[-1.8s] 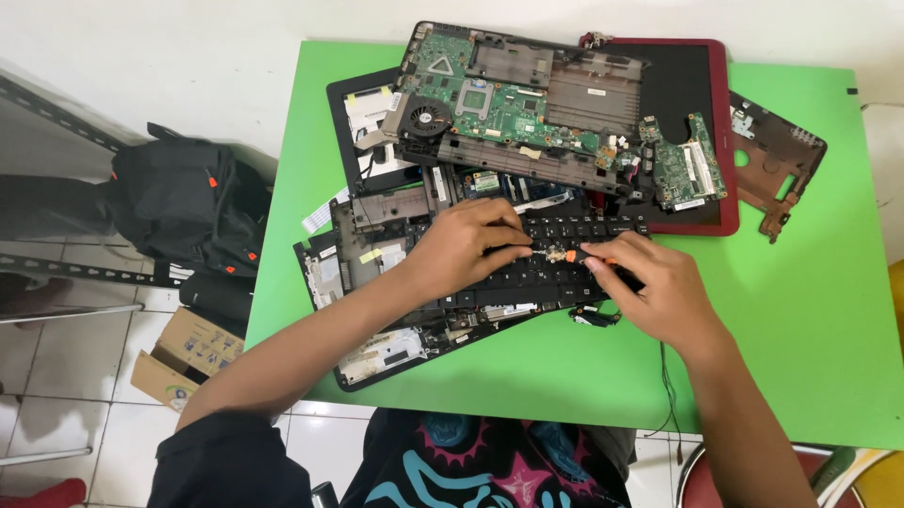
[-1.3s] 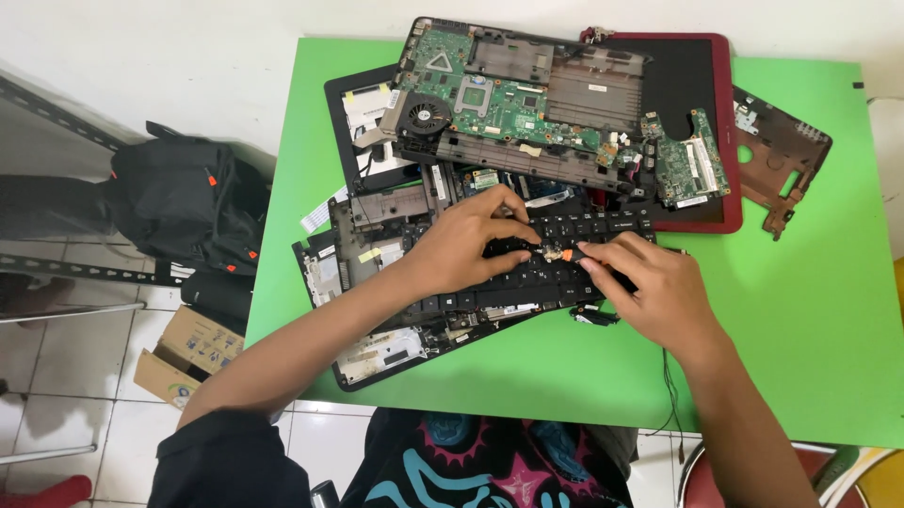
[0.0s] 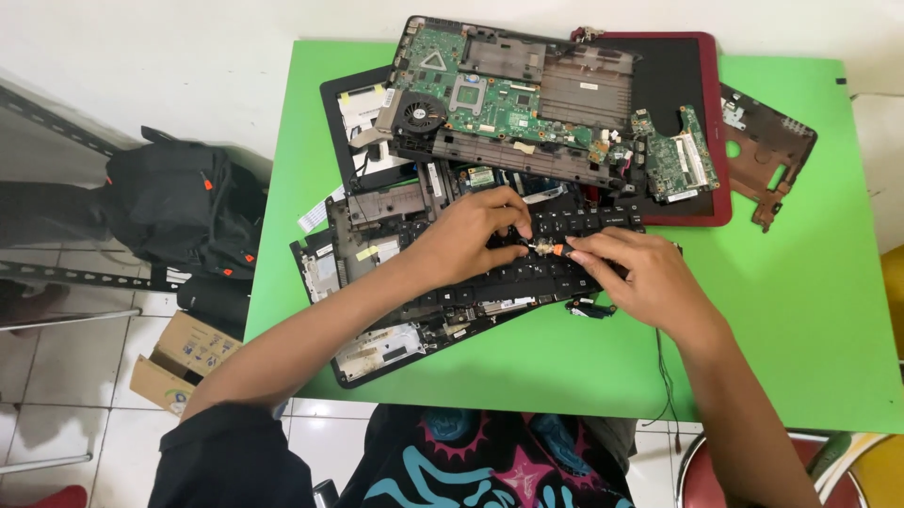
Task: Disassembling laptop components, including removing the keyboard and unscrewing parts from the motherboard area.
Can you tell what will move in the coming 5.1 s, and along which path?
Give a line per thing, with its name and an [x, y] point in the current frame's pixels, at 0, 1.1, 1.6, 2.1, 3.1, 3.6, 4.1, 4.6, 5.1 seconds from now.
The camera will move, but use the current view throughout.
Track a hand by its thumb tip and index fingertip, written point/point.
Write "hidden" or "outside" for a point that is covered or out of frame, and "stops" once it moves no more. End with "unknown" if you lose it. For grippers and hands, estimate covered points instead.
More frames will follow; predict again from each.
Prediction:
black laptop keyboard: [520, 258] [520, 258] [520, 258] [520, 258] [520, 258] [520, 258] [520, 258] [518, 263] [519, 223]
orange and black screwdriver: [576, 253] [579, 252] [598, 245] [658, 223] [703, 246] [707, 248] stops
black keycap: [523, 241] [511, 235] [515, 220] hidden hidden hidden [538, 334] stops
small white key hinge clip: hidden hidden [523, 240] [523, 240] [523, 240] [523, 240] [523, 240] [522, 247] [530, 213]
left hand: [527, 253]/[521, 235] [519, 237]/[517, 238] [516, 220]/[513, 224] [511, 267]/[510, 257] [502, 269]/[514, 271] [545, 353]/[534, 354] [536, 314]/[540, 296] [502, 237]/[501, 220] [528, 219]/[534, 181]
right hand: [577, 256]/[569, 255] [580, 258]/[571, 257] [598, 248]/[588, 243] [661, 232]/[648, 220] [698, 260]/[711, 242] [650, 236]/[640, 227] [575, 264]/[581, 230] [550, 313]/[535, 213] [539, 238]/[542, 165]

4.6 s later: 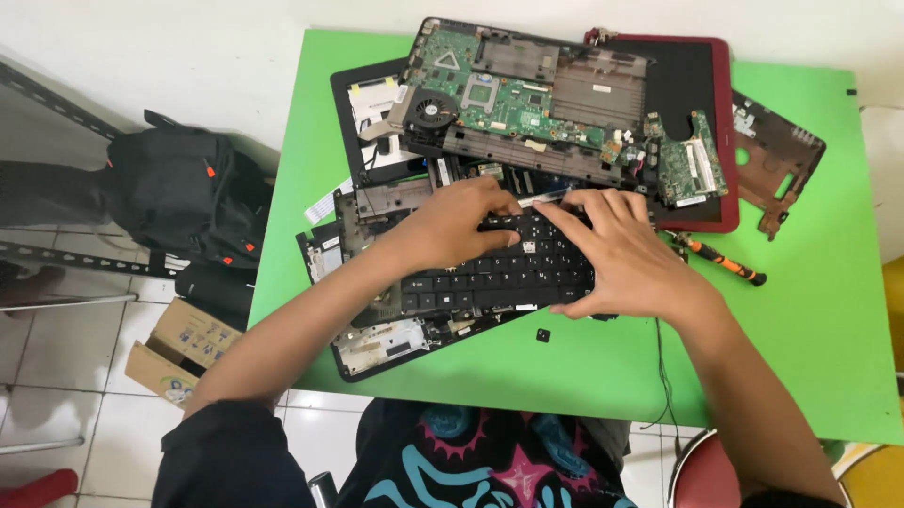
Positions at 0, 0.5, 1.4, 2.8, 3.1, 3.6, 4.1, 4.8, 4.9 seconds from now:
black laptop keyboard: [525, 261] [530, 221] [542, 241] [546, 252] [549, 257] [549, 260] [549, 269] [533, 245] [528, 242]
small white key hinge clip: [530, 246] [541, 212] [555, 232] [559, 243] [563, 249] [566, 251] [572, 256] [536, 232] [530, 230]
left hand: [511, 235]/[509, 218] [540, 218]/[546, 180] [553, 239]/[561, 217] [557, 248]/[558, 222] [560, 256]/[558, 228] [561, 248]/[567, 232] [569, 246]/[582, 225] [524, 228]/[536, 187] [522, 228]/[540, 191]
right hand: [556, 312]/[544, 212] [549, 237]/[556, 164] [578, 227]/[581, 196] [569, 252]/[576, 226] [573, 255]/[579, 226] [573, 260]/[585, 237] [584, 252]/[580, 243] [561, 217]/[551, 201] [553, 217]/[550, 200]

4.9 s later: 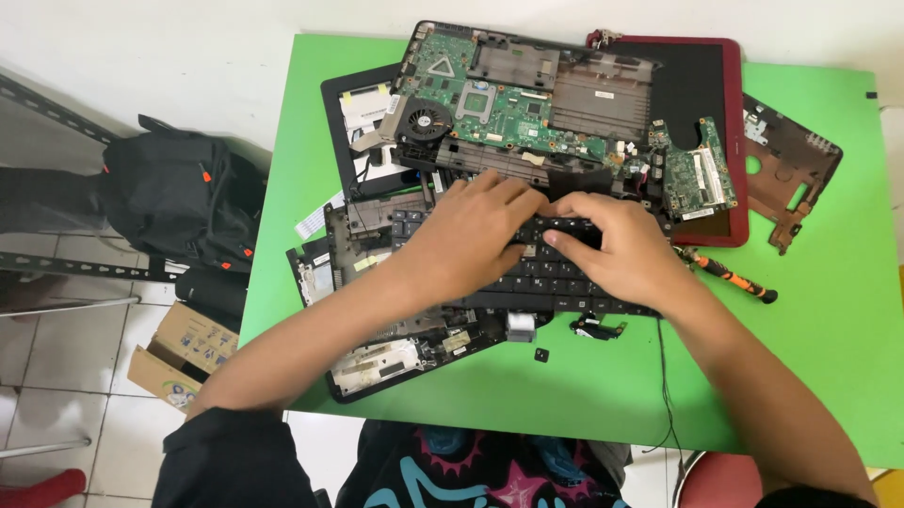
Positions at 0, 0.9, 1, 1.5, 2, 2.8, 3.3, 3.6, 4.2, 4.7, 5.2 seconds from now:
small white key hinge clip: [528, 250] [517, 249] [516, 248] [515, 252] [513, 246] [503, 234] [515, 251] [519, 279] [527, 337] stops
left hand: [520, 248]/[538, 209] [509, 249]/[506, 253] [507, 249]/[505, 253] [508, 256]/[515, 243] [516, 245]/[510, 242] [500, 234]/[499, 235] [512, 254]/[507, 257] [541, 327]/[532, 328] [519, 279]/[533, 274] [506, 244]/[507, 231] [502, 235]/[521, 226]
right hand: [552, 236]/[549, 217] [541, 240]/[531, 217] [538, 240]/[530, 218] [541, 239]/[535, 218] [540, 236]/[532, 214] [538, 239]/[533, 217] [539, 237]/[530, 216] [535, 240]/[529, 218] [538, 236]/[531, 217] stops

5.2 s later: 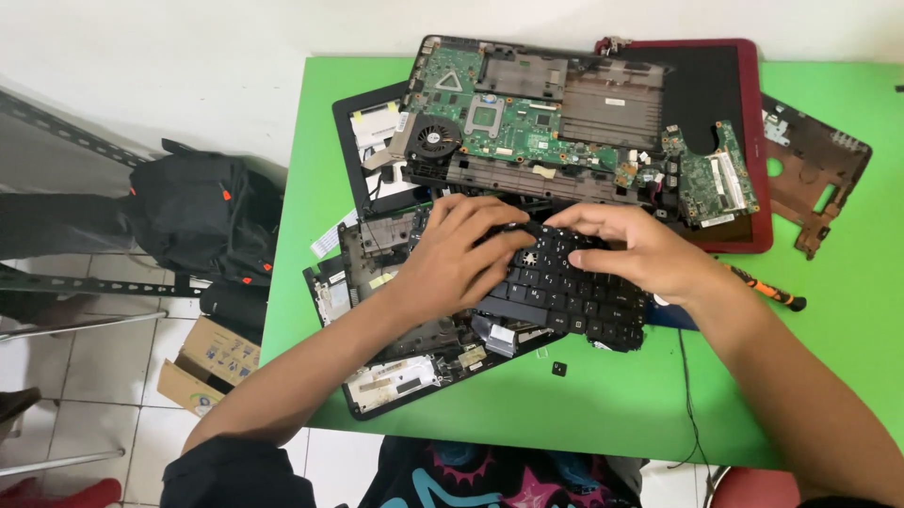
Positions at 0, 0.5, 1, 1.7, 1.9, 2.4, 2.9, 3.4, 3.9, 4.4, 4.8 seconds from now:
black keycap: [547, 261] [551, 262] [550, 262] [546, 268] [544, 270] [537, 272] [528, 263] [536, 321] [542, 373] stops
left hand: [511, 251]/[531, 242] [505, 253]/[536, 270] [510, 251]/[529, 259] [536, 276]/[540, 257] [538, 278]/[542, 254] [536, 282]/[532, 278] [524, 273]/[525, 261] [560, 382]/[544, 392] [550, 368]/[556, 366] [508, 264]/[516, 237] [526, 339]/[520, 239]
right hand: [567, 261]/[546, 230] [569, 261]/[551, 228] [566, 258]/[547, 227] [556, 267]/[538, 219] [554, 269]/[541, 226] [557, 267]/[538, 221] [555, 269]/[537, 223] [556, 265]/[537, 223] [572, 258]/[542, 232] [557, 241]/[545, 231] [638, 249]/[633, 240]

